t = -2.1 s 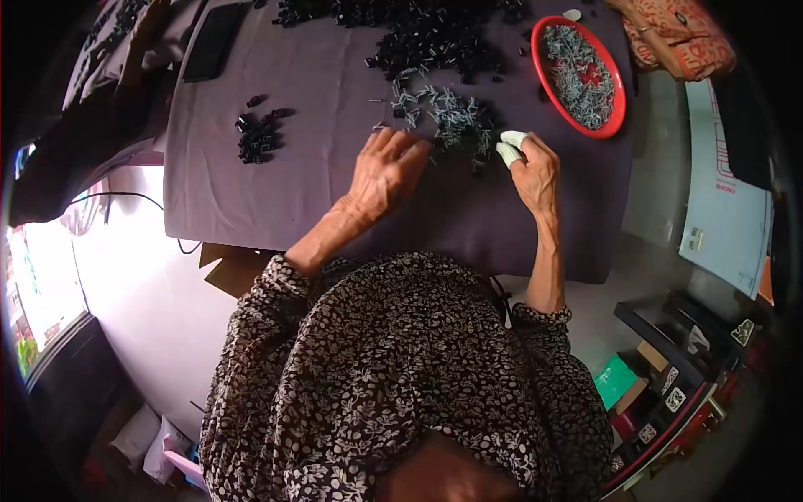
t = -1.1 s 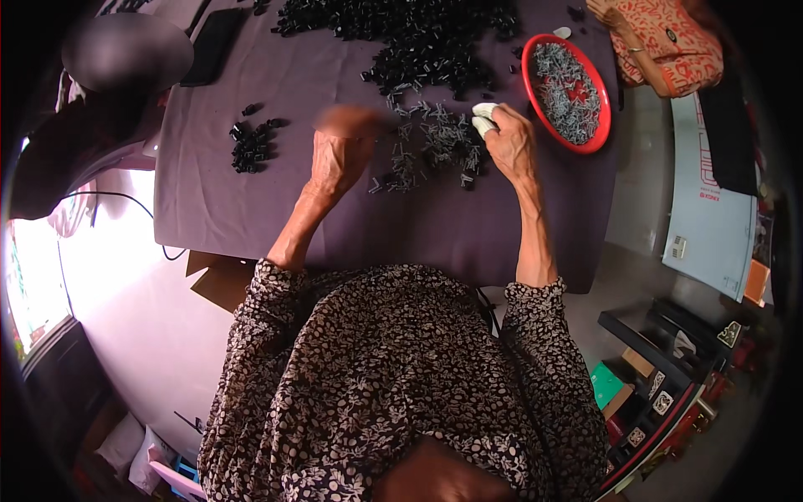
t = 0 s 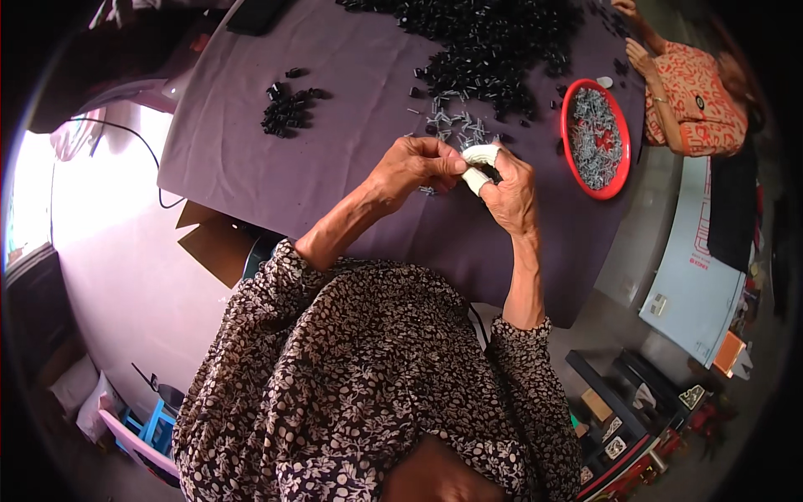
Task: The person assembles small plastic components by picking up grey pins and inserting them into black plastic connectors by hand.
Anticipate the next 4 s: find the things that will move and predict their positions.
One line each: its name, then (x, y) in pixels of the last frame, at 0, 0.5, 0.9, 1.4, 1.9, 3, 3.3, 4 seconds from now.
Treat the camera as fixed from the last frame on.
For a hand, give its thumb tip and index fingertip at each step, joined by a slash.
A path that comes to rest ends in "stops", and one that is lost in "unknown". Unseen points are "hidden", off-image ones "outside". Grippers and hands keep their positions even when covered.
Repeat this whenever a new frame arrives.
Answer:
black plastic connector: hidden (403, 122) (424, 121) (454, 128) (463, 138) (392, 109) (407, 105) (484, 118)
small grey pin: hidden hidden (436, 122) (464, 127) hidden hidden hidden hidden
small grey pin: hidden hidden hidden hidden hidden hidden (433, 98) (490, 113)
left hand: (463, 160)/(459, 164) (391, 122)/(401, 115) (413, 122)/(421, 115) (448, 128)/(455, 119) (456, 141)/(463, 132) (389, 112)/(391, 108) (405, 109)/(407, 106) (477, 121)/(481, 116)
right hand: (474, 173)/(472, 155) (429, 118)/(425, 109) (448, 131)/(445, 118) (473, 141)/(472, 125) (476, 146)/(473, 121) (417, 102)/(416, 95) (444, 102)/(444, 93) (496, 132)/(498, 115)

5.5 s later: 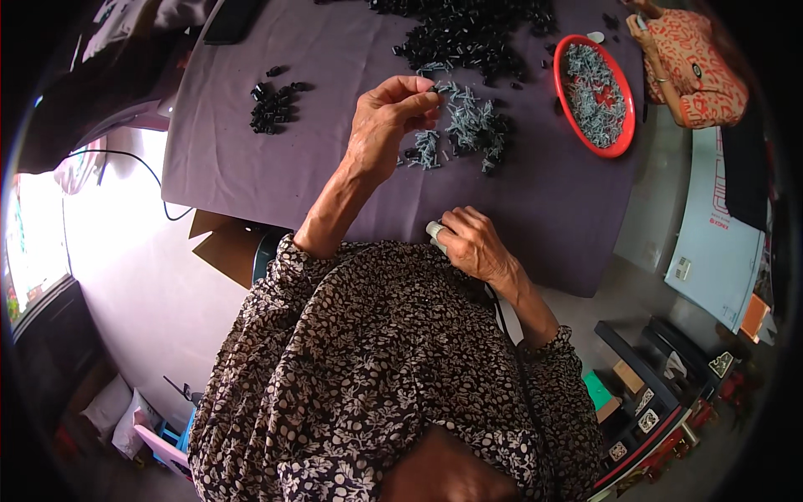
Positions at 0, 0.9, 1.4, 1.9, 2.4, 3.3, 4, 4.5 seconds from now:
black plastic connector: (435, 89) (464, 86) (469, 86) (476, 86) (474, 85) (466, 81) (468, 93) (470, 99)
left hand: (431, 93)/(432, 89) (459, 89)/(461, 81) (465, 92)/(468, 83) (469, 93)/(471, 83) (469, 92)/(471, 81) (455, 85)/(462, 89) (452, 87)/(464, 95) (457, 92)/(463, 101)
right hand: (447, 235)/(444, 233) (483, 109)/(487, 89) (497, 101)/(495, 76) (503, 89)/(493, 67) (503, 88)/(484, 69) (478, 94)/(476, 68) (477, 111)/(477, 89) (478, 118)/(480, 102)

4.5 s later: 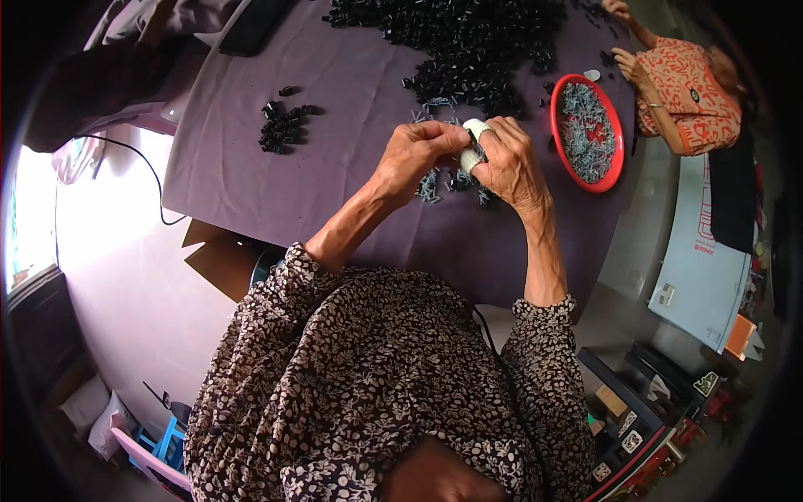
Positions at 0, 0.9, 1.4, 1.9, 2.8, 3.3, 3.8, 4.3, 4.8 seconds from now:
small grey pin: hidden hidden hidden hidden hidden hidden (449, 119) (455, 120) (468, 123)
left hand: (461, 130)/(466, 138) (485, 170)/(482, 178) (487, 194)/(482, 199) (441, 168)/(441, 163) (397, 84)/(406, 75) (404, 90)/(408, 81) (403, 99)/(408, 87) (433, 117)/(438, 113) (446, 123)/(447, 119)
right hand: (478, 155)/(482, 140) (484, 174)/(499, 173) (474, 197)/(504, 197) (464, 185)/(478, 166) (447, 127)/(440, 121) (434, 136)/(433, 134) (456, 126)/(453, 114) (467, 127)/(462, 112) (475, 130)/(471, 119)

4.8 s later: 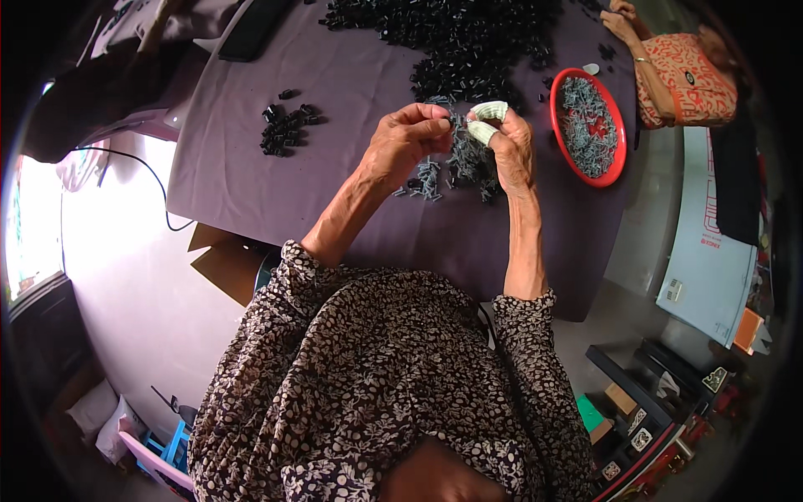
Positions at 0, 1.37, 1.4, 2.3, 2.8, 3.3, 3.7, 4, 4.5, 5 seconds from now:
black plastic connector: (450, 120) (463, 123) (463, 123) (456, 172) hidden hidden hidden hidden hidden hidden
black plastic connector: hidden hidden hidden hidden hidden hidden (451, 108) (461, 121) (468, 129) (458, 132)
left hand: (444, 121)/(444, 117) (459, 125)/(463, 117) (459, 125)/(463, 117) (454, 173)/(448, 186) (434, 122)/(428, 117) (430, 111)/(424, 105) (441, 106)/(445, 107) (451, 122)/(456, 116) (460, 133)/(464, 129) (463, 144)/(459, 132)
right hand: (473, 126)/(468, 115) (479, 128)/(471, 101) (479, 128)/(470, 101) (471, 176)/(460, 158) (481, 174)/(480, 163) (472, 173)/(474, 163) (481, 162)/(480, 154) (491, 135)/(490, 122) (491, 137)/(486, 122) (472, 138)/(472, 125)

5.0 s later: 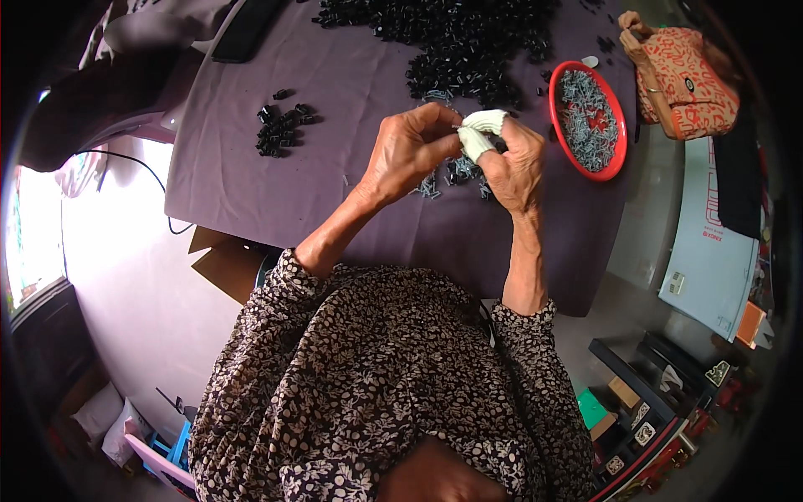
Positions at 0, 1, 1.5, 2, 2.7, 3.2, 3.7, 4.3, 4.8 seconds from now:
black plastic connector: (457, 128) (462, 124) (463, 141) (465, 157) (464, 164) (463, 159) (462, 158) (459, 155) (441, 155)
left hand: (462, 140)/(457, 128) (450, 120)/(455, 121) (458, 152)/(460, 147) (458, 168)/(461, 158) (457, 173)/(459, 163) (459, 166)/(462, 160) (458, 165)/(461, 159) (454, 158)/(458, 154) (436, 162)/(440, 158)
right hand: (471, 134)/(471, 121) (488, 135)/(485, 118) (490, 151)/(485, 133) (488, 163)/(480, 147) (480, 171)/(479, 160) (486, 163)/(481, 153) (497, 154)/(497, 148) (485, 163)/(479, 150) (473, 161)/(466, 145)

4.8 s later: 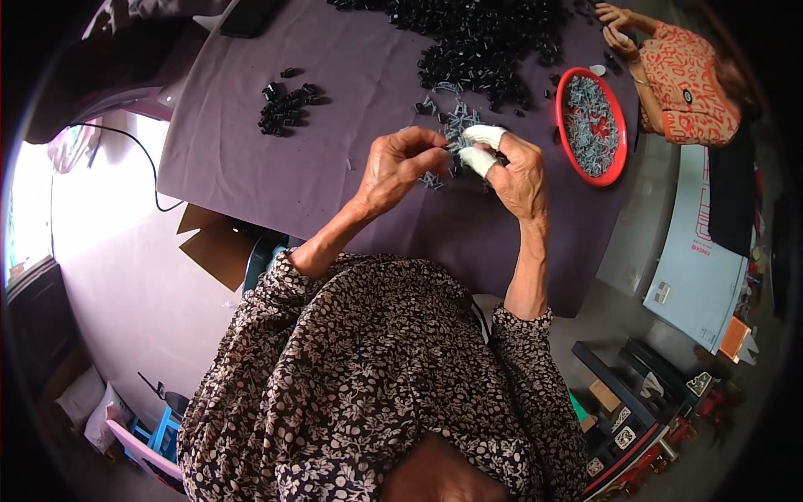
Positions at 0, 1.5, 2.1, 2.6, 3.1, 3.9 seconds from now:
black plastic connector: (447, 147) hidden (420, 108) (473, 101) (476, 104) (496, 116)
small grey pin: hidden hidden hidden (478, 94) (482, 100) (502, 113)
right hand: (479, 154)/(474, 138) (459, 117)/(458, 104) (442, 113)/(444, 102) (494, 108)/(485, 92) (493, 130)/(495, 104) (520, 117)/(512, 104)

